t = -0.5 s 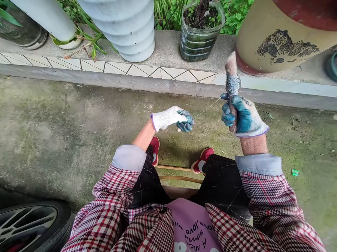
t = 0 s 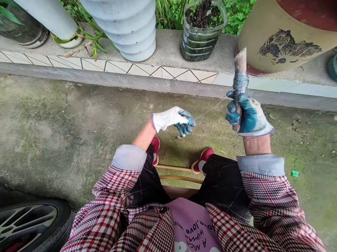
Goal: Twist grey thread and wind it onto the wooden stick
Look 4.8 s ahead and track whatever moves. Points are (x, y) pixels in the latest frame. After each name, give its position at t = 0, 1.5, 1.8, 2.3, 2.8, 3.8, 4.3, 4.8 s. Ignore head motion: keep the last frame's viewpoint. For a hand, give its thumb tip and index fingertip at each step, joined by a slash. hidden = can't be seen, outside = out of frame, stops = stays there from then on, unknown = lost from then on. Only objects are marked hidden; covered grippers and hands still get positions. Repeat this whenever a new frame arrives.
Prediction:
thick wooden stick wound with grey thread: (240, 85) (242, 85) (239, 86) (204, 131) (207, 112) (204, 108) (203, 106) (217, 98)
small thin stick with grey thread: (181, 136) (179, 125) (179, 124) (172, 125) hidden hidden (181, 134) (187, 127)
left hand: (197, 124)/(193, 125) (190, 108)/(187, 107) (185, 102)/(183, 103) (184, 108)/(183, 107) (187, 119)/(187, 118) (187, 126)/(187, 128) (194, 122)/(194, 123) (190, 125)/(188, 127)
right hand: (237, 96)/(229, 95) (236, 93)/(232, 95) (236, 93)/(229, 94) (208, 140)/(204, 138) (208, 120)/(210, 120) unknown

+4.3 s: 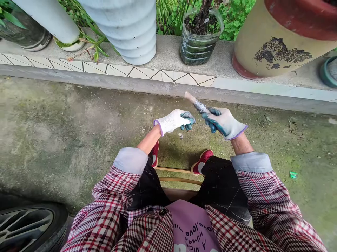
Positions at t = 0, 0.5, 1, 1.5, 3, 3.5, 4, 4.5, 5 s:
thick wooden stick wound with grey thread: (202, 108) (215, 100) (215, 102) (195, 126) (189, 135) (198, 113) (253, 82) (329, 91) (328, 96)
small thin stick with grey thread: (181, 135) (187, 129) (183, 129) hidden (185, 127) (178, 131) (185, 133) (166, 132) (159, 130)
left hand: (193, 124)/(193, 124) (189, 127)/(188, 129) (192, 118)/(190, 118) (188, 122)/(187, 124) (186, 122)/(188, 122) (190, 126)/(191, 126) (191, 127)/(186, 131) (175, 127)/(176, 130) (173, 119)/(174, 120)
right hand: (200, 116)/(202, 116) (214, 110)/(207, 109) (215, 112)/(208, 112) (200, 131)/(203, 132) (196, 142)/(195, 139) (199, 122)/(202, 122) (245, 89)/(231, 94) (316, 100)/(301, 101) (312, 100)/(306, 106)

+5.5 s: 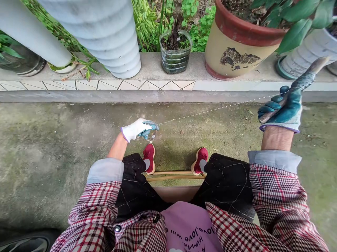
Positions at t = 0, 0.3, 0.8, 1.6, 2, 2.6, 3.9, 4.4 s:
thick wooden stick wound with grey thread: (302, 83) (322, 74) (224, 87) (192, 99) (180, 134) (188, 107) (182, 114) (188, 103)
small thin stick with grey thread: (151, 137) (157, 139) (167, 143) (163, 138) (163, 141) (162, 140) (161, 138) (160, 135)
left hand: (156, 130)/(157, 130) (163, 138)/(163, 141) (181, 119)/(186, 112) (180, 119)/(182, 120) (177, 123)/(175, 123) (180, 120)/(181, 122) (178, 120)/(178, 122) (180, 118)/(179, 121)
right hand: (288, 87)/(276, 90) (320, 95)/(310, 91) (221, 96)/(216, 101) (189, 103)/(190, 106) (186, 139)/(189, 139) (187, 114)/(189, 115) (182, 120)/(188, 122) (189, 110)/(187, 112)

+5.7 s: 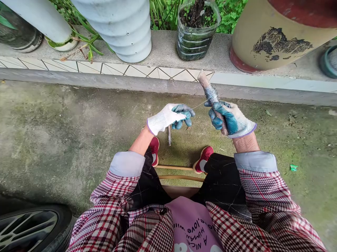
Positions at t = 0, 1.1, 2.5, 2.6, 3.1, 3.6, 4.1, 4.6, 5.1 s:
thick wooden stick wound with grey thread: (212, 97) (213, 95) (208, 106) (198, 127) (193, 128) (197, 116) (196, 115) (195, 124) (197, 110)
small thin stick with grey thread: (170, 135) (170, 135) (171, 138) (171, 138) (171, 138) (171, 138) (176, 136) (184, 130) (174, 135)
left hand: (191, 117)/(193, 115) (192, 109)/(191, 112) (190, 121)/(193, 122) (191, 126)/(192, 125) (185, 125)/(183, 128) (191, 121)/(193, 123) (190, 119)/(188, 120) (186, 123)/(188, 124) (193, 118)/(193, 118)
right hand: (212, 105)/(206, 106) (211, 103)/(207, 104) (207, 116)/(204, 117) (202, 136)/(202, 134) (198, 132)/(201, 135) (202, 123)/(204, 124) (198, 122)/(199, 125) (202, 129)/(204, 130) (196, 117)/(198, 121)

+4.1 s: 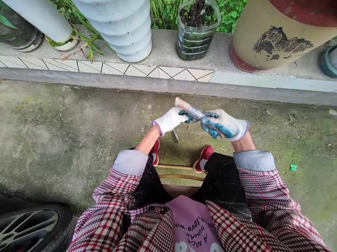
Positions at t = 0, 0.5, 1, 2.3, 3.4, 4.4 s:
thick wooden stick wound with grey thread: (196, 114) (195, 123) (197, 109) (192, 124) (192, 128) (199, 106)
small thin stick with grey thread: (176, 135) (184, 130) (174, 135) (171, 131) hidden (175, 132)
right hand: (198, 121)/(199, 125) (202, 128)/(204, 129) (196, 117)/(199, 120) (196, 132)/(198, 133) (197, 134)/(198, 135) (198, 114)/(200, 115)

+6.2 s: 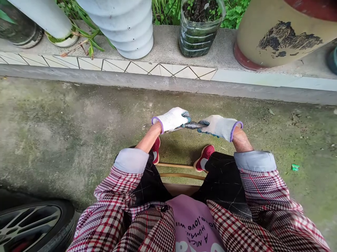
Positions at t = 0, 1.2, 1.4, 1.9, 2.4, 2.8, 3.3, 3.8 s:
thick wooden stick wound with grey thread: (193, 126) (192, 127) (197, 115) (206, 107) (196, 122) (197, 107) (199, 109) (184, 113)
small thin stick with grey thread: (177, 129) (180, 128) (180, 128) (180, 131) (184, 130) (179, 132) (179, 131) (186, 137)
left hand: (186, 122)/(184, 125) (183, 121)/(184, 122) (188, 117)/(187, 121) (188, 117)/(189, 120) (187, 119)/(184, 122) (191, 116)/(192, 118) (188, 112)/(188, 113) (189, 117)/(186, 117)
right hand: (199, 131)/(200, 131) (200, 131)/(202, 133) (201, 122)/(202, 122) (206, 117)/(203, 118) (201, 127)/(204, 127) (196, 116)/(200, 117) (201, 118)/(199, 118) (183, 125)/(189, 127)

